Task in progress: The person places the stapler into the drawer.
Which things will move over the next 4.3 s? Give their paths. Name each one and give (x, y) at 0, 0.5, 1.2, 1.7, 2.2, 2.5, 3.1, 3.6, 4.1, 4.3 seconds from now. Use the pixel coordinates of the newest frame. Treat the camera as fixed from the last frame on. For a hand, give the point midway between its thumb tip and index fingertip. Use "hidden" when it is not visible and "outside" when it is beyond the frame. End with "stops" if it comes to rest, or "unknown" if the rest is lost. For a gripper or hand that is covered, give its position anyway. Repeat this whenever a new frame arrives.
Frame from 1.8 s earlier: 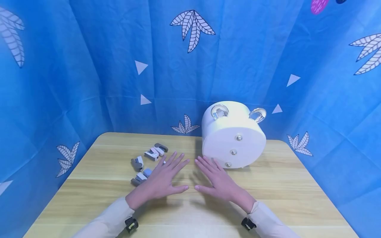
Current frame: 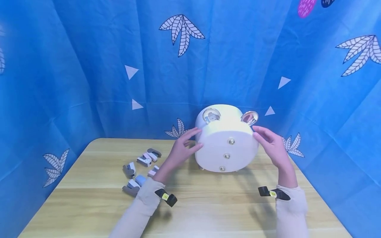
white round drawer cabinet with ears: (226, 138) (224, 137) (213, 137) (201, 135) (196, 133) stops
white arched drawer: (231, 141) (229, 142) (213, 141) (201, 139) (198, 135) stops
white rectangular drawer: (227, 156) (224, 156) (210, 156) (199, 154) (195, 151) (195, 150) (196, 151) (199, 152) stops
left hand: (199, 138) (197, 136) (185, 133) (172, 133) (168, 132) (168, 132) (171, 132) (196, 140) (198, 138) (198, 138)
right hand: (253, 130) (251, 134) (237, 136) (225, 133) (219, 129) (219, 129) (220, 130) (221, 116) (216, 115) (216, 115)

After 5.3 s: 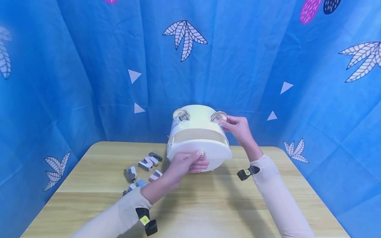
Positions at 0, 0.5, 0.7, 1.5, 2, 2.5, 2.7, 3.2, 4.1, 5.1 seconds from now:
white arched drawer: (202, 151) (202, 160) stops
pink and white stapler: (155, 177) (155, 177) (155, 177) (155, 177) (155, 177) (158, 178) (158, 177) (157, 176) (157, 139) (189, 142)
left hand: (202, 155) (202, 164) (201, 167) (166, 143) (159, 167) (158, 178) (156, 179) (155, 178) (155, 141) (184, 146)

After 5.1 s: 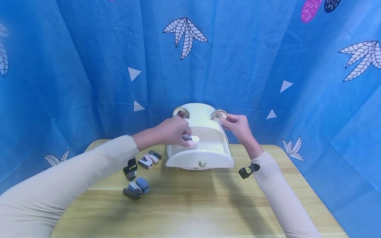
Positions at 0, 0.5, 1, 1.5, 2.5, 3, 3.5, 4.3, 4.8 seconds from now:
blue stapler: (142, 185) (142, 185) (142, 185) (142, 185) (145, 183) (145, 181) (145, 174) (157, 138) (190, 128)
left hand: (185, 144) (185, 145) (181, 137) (156, 148) (144, 184) (145, 182) (146, 172) (160, 137) (192, 126)

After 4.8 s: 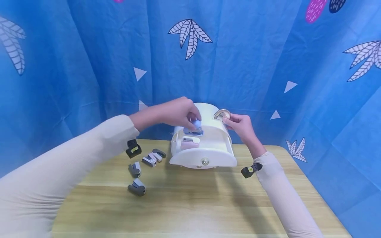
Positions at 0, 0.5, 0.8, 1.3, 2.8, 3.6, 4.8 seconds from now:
white arched drawer: (205, 158) (205, 158) (205, 158) (205, 158) (205, 158) (205, 156) (205, 140)
blue stapler: (195, 128) (211, 135) (211, 139) (212, 144) (212, 144) (212, 144) hidden
left hand: (196, 126) (212, 133) (213, 136) (211, 134) (202, 174) (209, 164) (206, 144)

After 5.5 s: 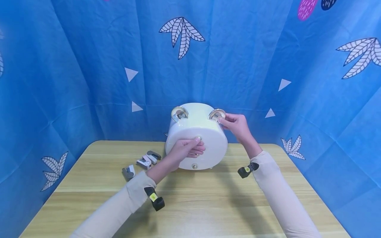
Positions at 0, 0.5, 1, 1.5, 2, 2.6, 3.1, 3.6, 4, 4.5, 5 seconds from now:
white rectangular drawer: (200, 155) (200, 155) (197, 154) (197, 156) (197, 162) (198, 170) stops
left hand: (200, 142) (195, 155) (196, 156) (197, 159) (198, 168) (199, 180) (198, 182) (176, 162) (148, 151) (132, 167) (126, 175)

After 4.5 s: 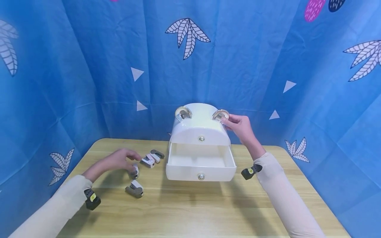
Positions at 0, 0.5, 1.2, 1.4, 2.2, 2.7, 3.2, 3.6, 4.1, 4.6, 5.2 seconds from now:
gray and white stapler: (134, 172) (132, 170) (132, 171) (134, 167) (153, 138) (182, 148) (192, 156) (195, 160) (195, 161) (191, 161) (191, 161)
left hand: (136, 165) (130, 173) (128, 172) (130, 168) (152, 142) (177, 150) (185, 154) (191, 158) (188, 159) (188, 156) (187, 153)

